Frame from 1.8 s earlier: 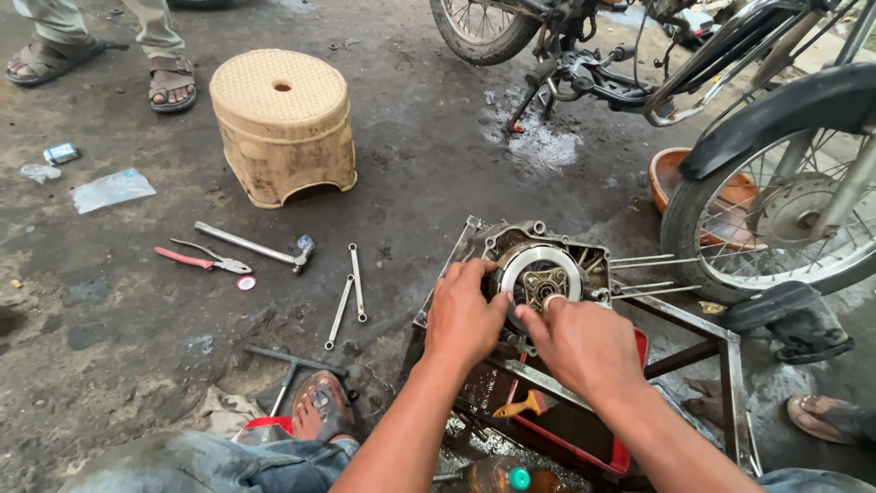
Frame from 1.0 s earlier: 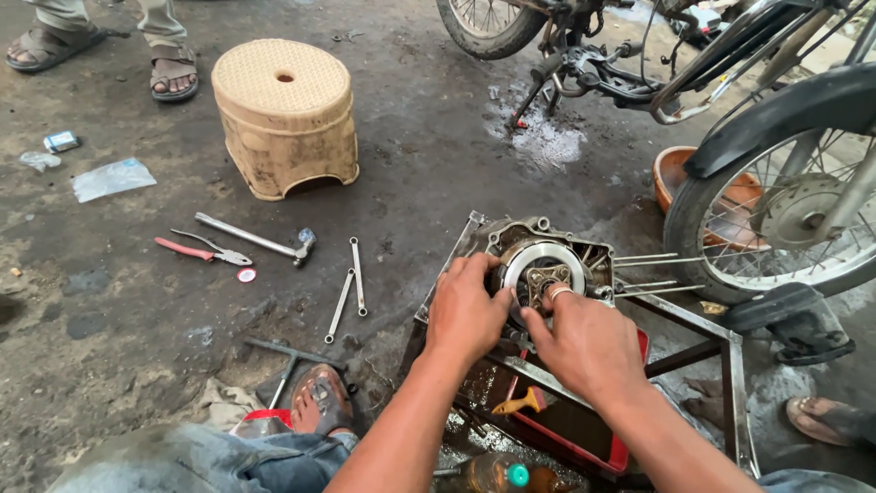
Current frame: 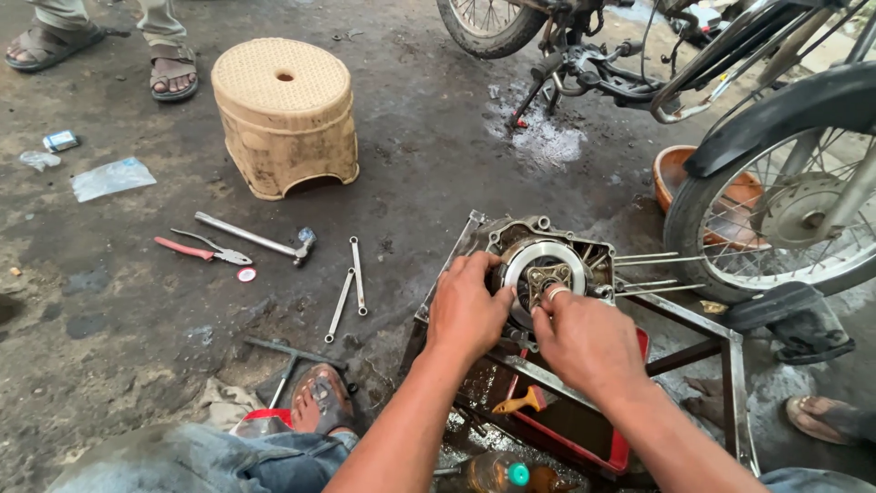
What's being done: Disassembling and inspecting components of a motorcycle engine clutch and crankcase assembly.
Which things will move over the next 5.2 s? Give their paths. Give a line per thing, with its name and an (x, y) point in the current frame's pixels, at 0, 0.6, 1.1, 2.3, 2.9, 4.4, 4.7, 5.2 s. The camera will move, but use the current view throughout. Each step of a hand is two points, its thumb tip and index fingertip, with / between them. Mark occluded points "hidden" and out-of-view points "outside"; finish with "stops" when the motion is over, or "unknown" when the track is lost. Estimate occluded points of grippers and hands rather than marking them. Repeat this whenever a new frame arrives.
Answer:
right hand: (534, 305)/(554, 318) (538, 279)/(546, 271) (533, 274)/(555, 289) (529, 278)/(552, 289) (532, 271)/(554, 288) (529, 265)/(548, 279) (525, 267)/(547, 279) (574, 309)/(584, 300)

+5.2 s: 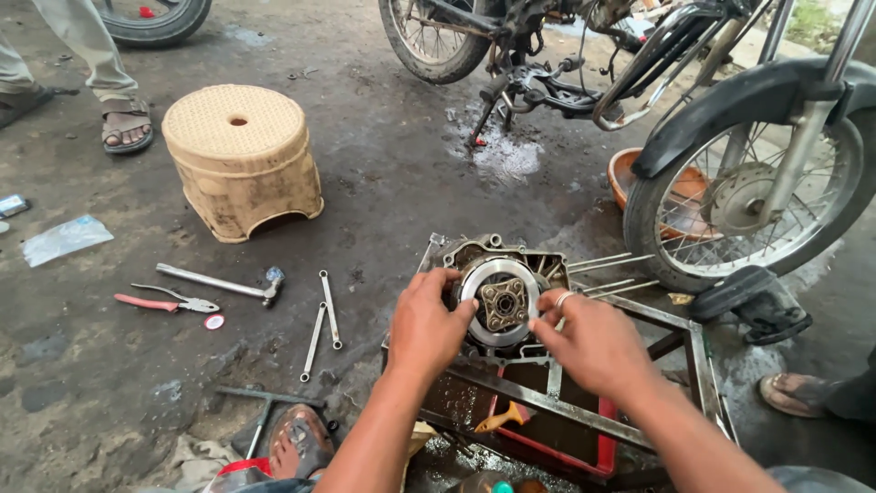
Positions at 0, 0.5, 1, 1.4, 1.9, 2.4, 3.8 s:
left hand: (472, 305)/(454, 276) (481, 307)/(461, 265) (480, 305)/(462, 266) (481, 305)/(461, 265) (473, 300)/(455, 265) (330, 334)/(329, 342) (257, 424)/(253, 439)
right hand: (534, 319)/(544, 308) (516, 312)/(538, 323) (515, 308)/(536, 316) (512, 315)/(539, 323) (512, 318)/(543, 335) (519, 319)/(542, 333) (591, 363)/(604, 363)

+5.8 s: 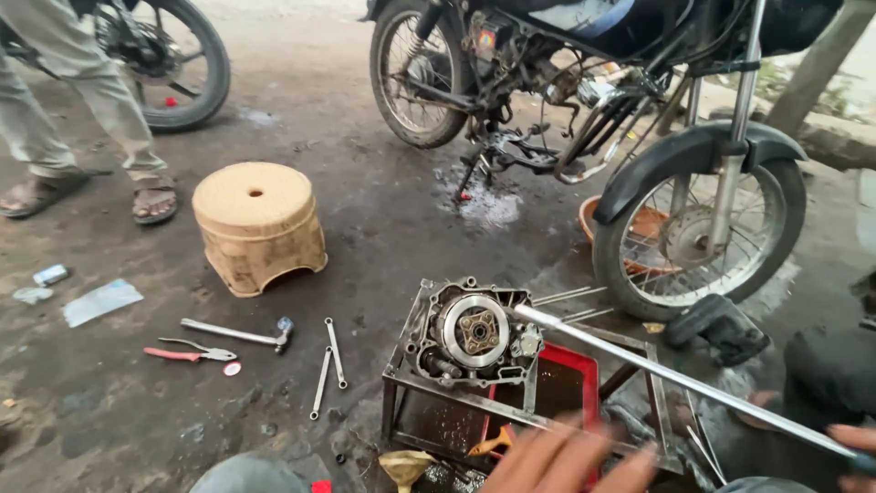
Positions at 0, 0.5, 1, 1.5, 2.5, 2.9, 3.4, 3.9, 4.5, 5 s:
T-handle socket wrench: (725, 398) (631, 357) (607, 353) (654, 343) (633, 345) (599, 351) (635, 404) (631, 393) (628, 380) (588, 372)
left hand: (638, 486)/(648, 443) (652, 343)/(617, 349) (638, 334)/(605, 343) (635, 307)/(612, 325) (654, 314)/(622, 335) (658, 325)/(625, 346) (656, 366)/(625, 387) (650, 362)/(616, 382) (648, 354)/(615, 373) (653, 373)/(618, 383)
right hand: (829, 445)/(804, 408) (748, 443)/(683, 355) (730, 417)/(665, 356) (873, 488)/(844, 457) outside/(753, 455) (864, 397)/(809, 342) (857, 463)/(792, 393) (848, 460)/(794, 379) (859, 429)/(786, 349) (785, 425)/(779, 386)

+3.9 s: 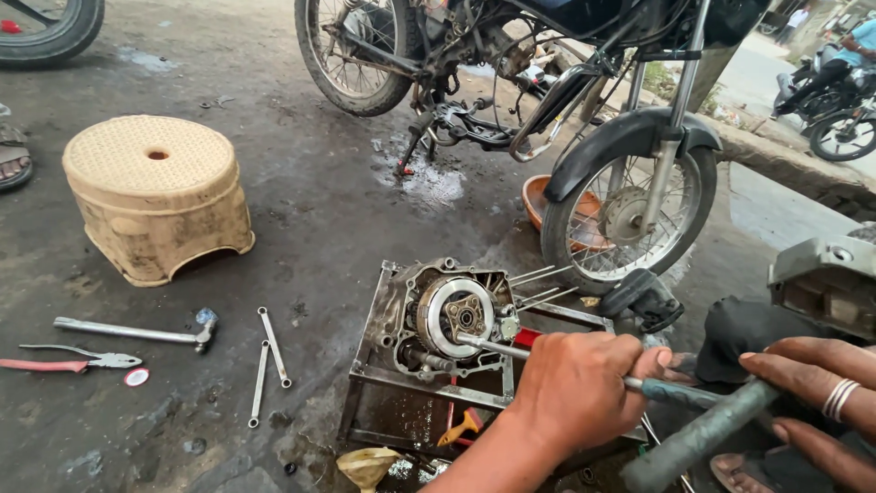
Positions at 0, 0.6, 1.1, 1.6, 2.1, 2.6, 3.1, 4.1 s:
T-handle socket wrench: (637, 385) (639, 372) (630, 371) (622, 341) (624, 338) (639, 342) (638, 350) (636, 368)
left hand: (665, 355)/(625, 376) (664, 347)/(625, 366) (665, 366)/(625, 376) (613, 364)/(588, 309) (491, 357)/(467, 343) (484, 355)/(472, 344) (479, 352)/(472, 343) (485, 358)/(471, 343)
right hand: (788, 425)/(748, 358) (805, 400)/(744, 331) (746, 400)/(739, 366) (741, 395)/(728, 368) (716, 379)/(720, 326) (746, 343)/(760, 309) unknown

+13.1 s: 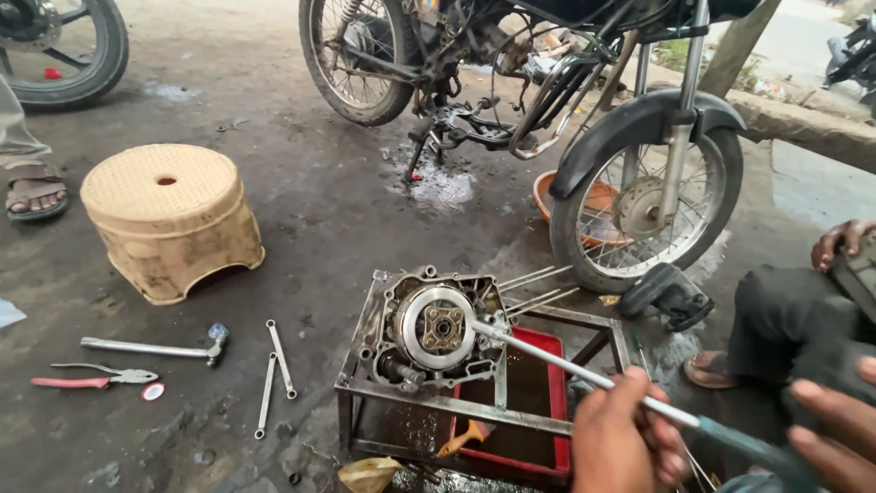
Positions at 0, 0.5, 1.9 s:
T-handle socket wrench: (660, 407) (626, 388) (624, 349)
left hand: (633, 372)/(655, 403) (589, 353)/(608, 380) (571, 322)/(596, 345)
right hand: (821, 446)/(811, 414) (764, 479)/(733, 412) (743, 372)/(749, 319)

